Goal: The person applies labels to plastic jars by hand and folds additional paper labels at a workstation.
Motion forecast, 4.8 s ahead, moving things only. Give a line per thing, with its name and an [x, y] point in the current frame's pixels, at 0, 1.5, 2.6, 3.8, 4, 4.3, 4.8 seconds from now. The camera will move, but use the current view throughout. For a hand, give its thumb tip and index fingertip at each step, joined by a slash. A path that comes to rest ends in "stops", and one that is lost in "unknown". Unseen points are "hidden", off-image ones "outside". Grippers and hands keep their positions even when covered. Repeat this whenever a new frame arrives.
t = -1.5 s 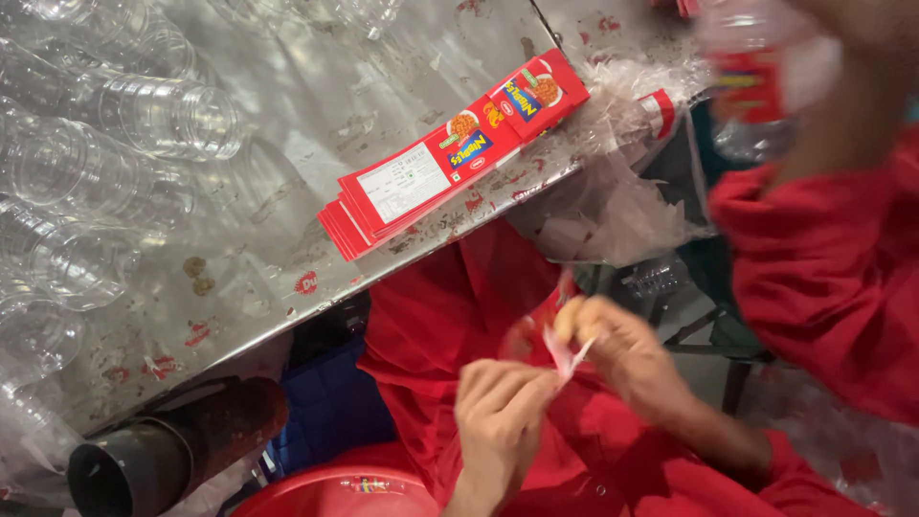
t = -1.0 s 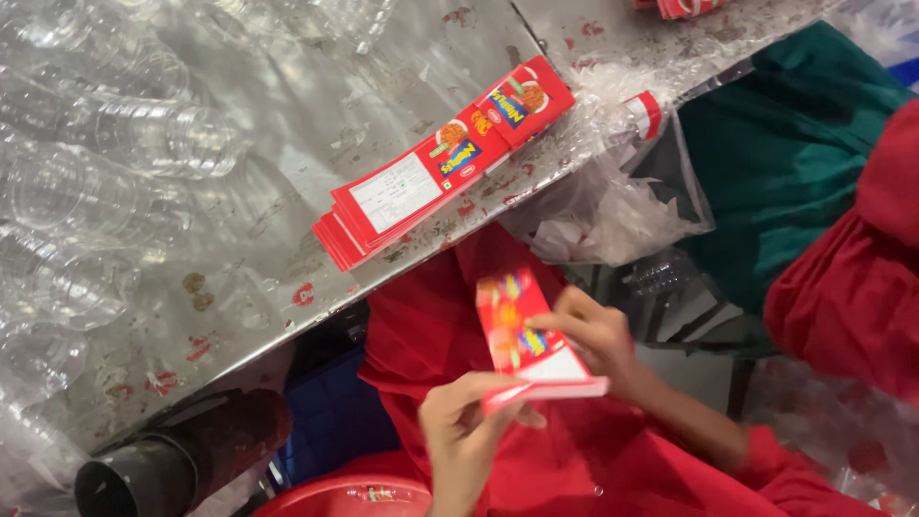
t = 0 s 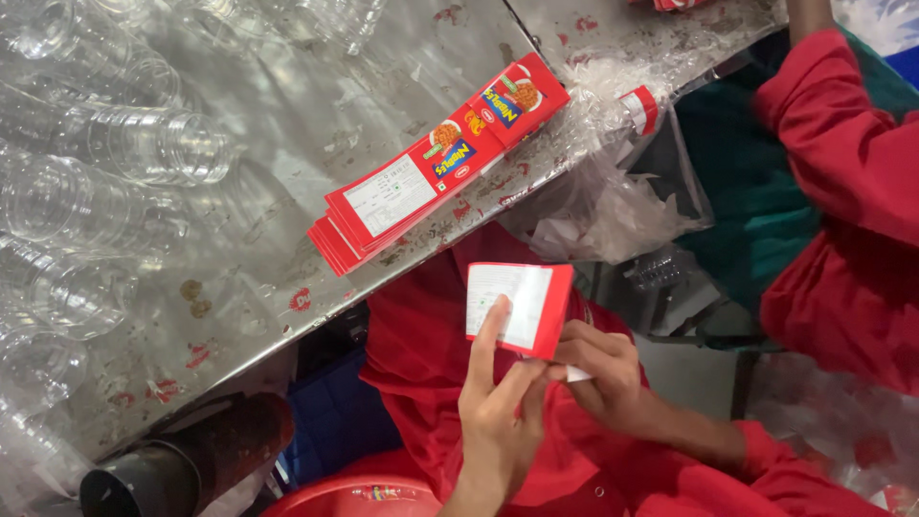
red Nibbles label: [520, 313] [520, 321] [498, 311] [533, 314] [574, 342] [645, 326] [600, 293]
white backing paper scrap: [577, 373] [591, 388] [663, 181] hidden hidden hidden hidden
left hand: [545, 374]/[545, 371] [537, 374]/[539, 361] [509, 346]/[507, 339] [549, 361]/[544, 345] [561, 397]/[560, 373] [249, 193]/[263, 140] [194, 146]/[187, 122]
right hand: [555, 370]/[554, 362] [562, 380]/[562, 364] [667, 152]/[638, 158] [604, 333]/[588, 260] [591, 338]/[586, 316] [705, 262]/[709, 263] [625, 282]/[636, 254]

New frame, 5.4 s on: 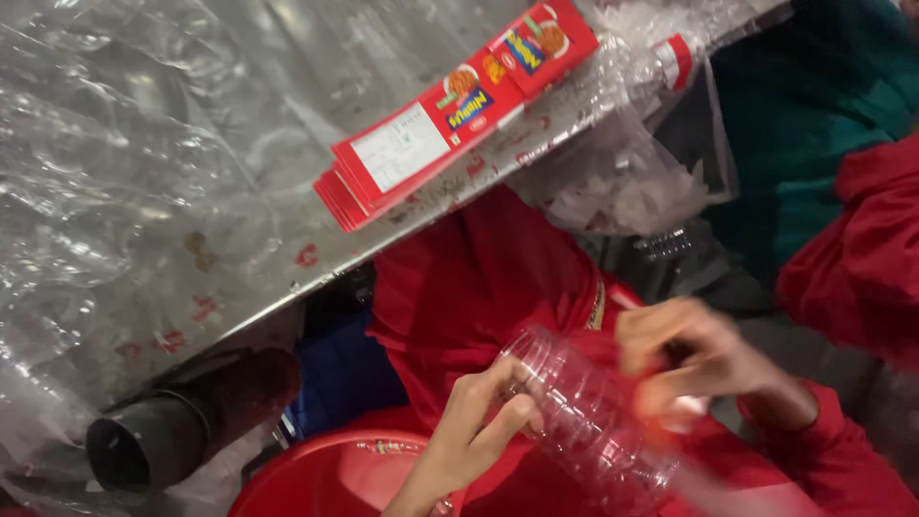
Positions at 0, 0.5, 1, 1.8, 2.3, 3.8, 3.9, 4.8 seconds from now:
red Nibbles label: [675, 424] [614, 415] [596, 375] [486, 304] [465, 326] outside stops
clear plastic jar: [586, 416] [587, 415] [648, 400] [501, 300] [474, 317] outside stops
red Nibbles label: hidden hidden hidden hidden hidden [590, 299] [581, 301] [546, 316]
left hand: [534, 401]/[532, 401] [559, 463]/[547, 443] [548, 420]/[542, 365] [491, 317]/[481, 290] [544, 372]/[487, 333] [564, 272]/[562, 274] [568, 286]/[563, 289] [578, 344]/[582, 341]
right hand: [634, 373]/[630, 320] [623, 403]/[625, 364] [584, 343]/[563, 298] [560, 338]/[572, 331] [562, 333]/[583, 315] [611, 281]/[627, 265] [614, 284]/[626, 275] [602, 304]/[593, 310]

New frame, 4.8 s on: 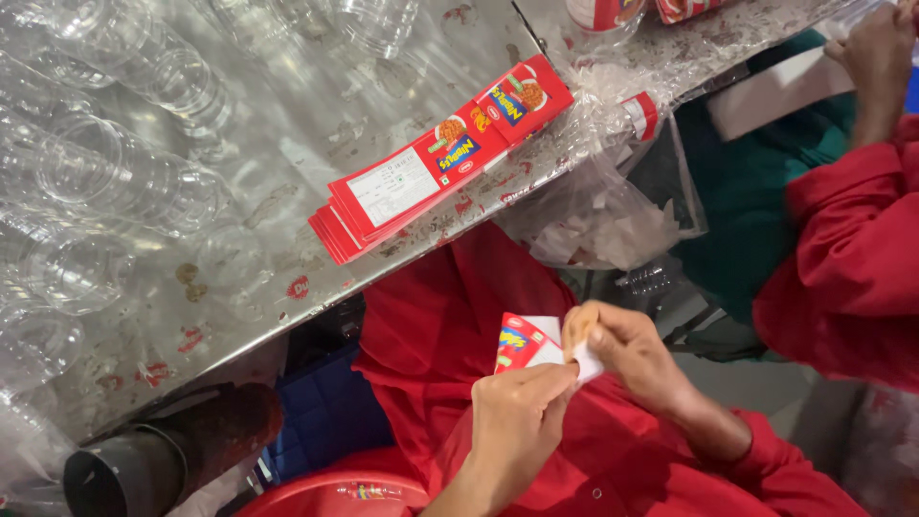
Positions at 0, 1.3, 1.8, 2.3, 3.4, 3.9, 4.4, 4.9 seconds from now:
red Nibbles label: [534, 348] [514, 283] [514, 310] [547, 327] [786, 295] [583, 436] [592, 432] [496, 310]
clear plastic jar: hidden hidden hidden hidden [559, 409] [568, 431] [609, 438] [507, 300]
white backing paper scrap: [586, 359] [583, 350] [732, 185] [629, 243] hidden hidden hidden hidden
left hand: [565, 375]/[568, 372] [541, 349]/[541, 344] [522, 363]/[520, 357] [534, 372]/[546, 354] [500, 385]/[496, 378] [547, 456]/[532, 438] [522, 464]/[531, 404] [501, 366]/[458, 322]
right hand: [587, 336]/[579, 342] [547, 348]/[544, 337] [760, 172]/[704, 202] [624, 260]/[622, 217] [788, 235]/[786, 216] [599, 423]/[577, 362] [580, 371]/[535, 333] [548, 353]/[562, 349]

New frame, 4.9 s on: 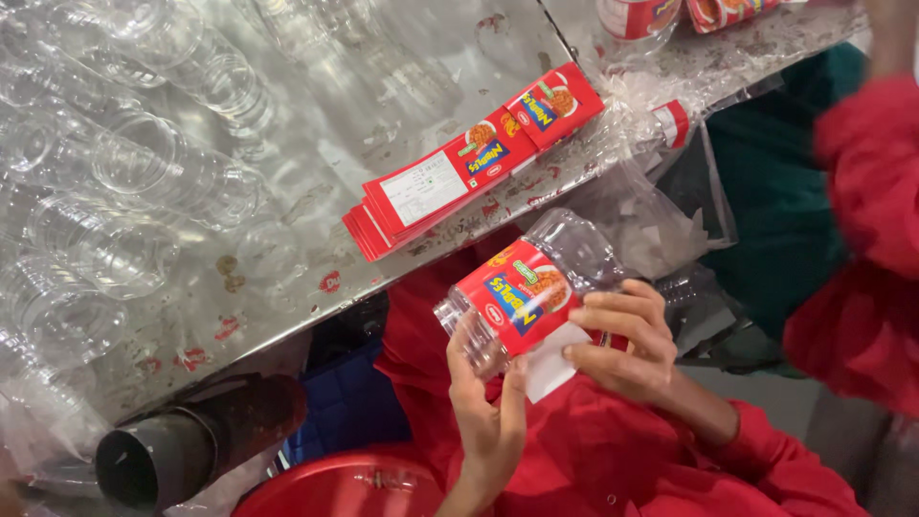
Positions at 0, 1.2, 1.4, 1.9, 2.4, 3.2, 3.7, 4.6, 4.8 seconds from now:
red Nibbles label: [520, 299] [750, 80] [725, 22] [704, 15] stops
clear plastic jar: [531, 290] [783, 44] outside [714, 5] stops
red Nibbles label: hidden [493, 170] [484, 169] [381, 175] [514, 322] [477, 269] [473, 325] [562, 344] [549, 326]
left hand: [518, 359]/[476, 314] [481, 219]/[451, 177] [447, 227]/[438, 215] [319, 233]/[312, 214] [531, 364]/[514, 328] [493, 370]/[494, 352] [405, 409]/[327, 379] [555, 389]/[549, 354] [555, 386]/[548, 371]
right hand: [566, 348]/[581, 344] [694, 116]/[822, 58] [684, 66]/[800, 12] [701, 98]/[782, 60] [544, 339]/[556, 299] [656, 335]/[634, 302] [590, 278]/[589, 275] [581, 381]/[582, 354] [568, 375]/[568, 352]

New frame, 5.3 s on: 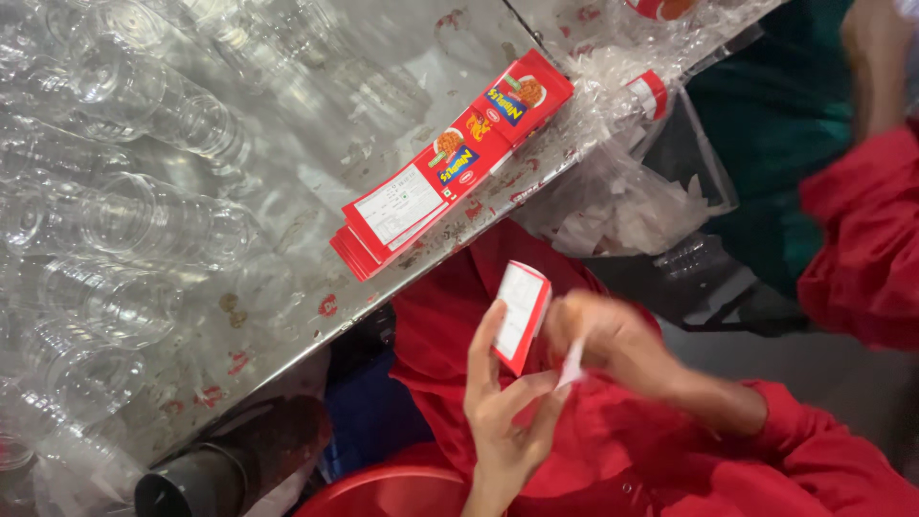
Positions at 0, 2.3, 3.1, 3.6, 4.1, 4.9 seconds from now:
red Nibbles label: [528, 323] [789, 230] [579, 478] [584, 462] [571, 439] [497, 335]
clear plastic jar: hidden [139, 260] [539, 453] [552, 455] [593, 450] [491, 335]
left hand: [556, 386]/[552, 381] [207, 318]/[193, 319] [560, 497]/[548, 462] [566, 502]/[554, 481] [542, 484]/[534, 389] [525, 386]/[491, 335]
right hand: [599, 308]/[597, 329] [801, 199]/[841, 177] [611, 465]/[567, 391] [629, 422]/[585, 336] [576, 418]/[526, 347] [572, 353]/[575, 348]

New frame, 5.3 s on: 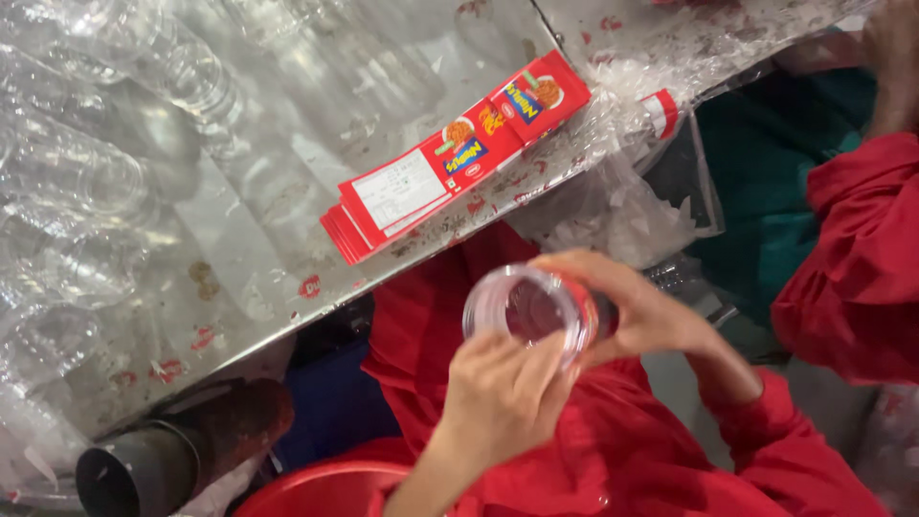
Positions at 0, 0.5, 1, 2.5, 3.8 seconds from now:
red Nibbles label: [577, 309] outside [644, 8] stops
clear plastic jar: [534, 316] outside [644, 12] stops
red Nibbles label: hidden [471, 161] [471, 184] [533, 323] [510, 336]
left hand: [571, 367]/[563, 337] [421, 231]/[421, 213] [422, 238]/[418, 225] [532, 378]/[531, 376] [511, 409]/[516, 403]
right hand: [575, 363]/[549, 257] [626, 35]/outside [462, 239]/[454, 227] [585, 353]/[564, 349] [553, 357]/[549, 328]

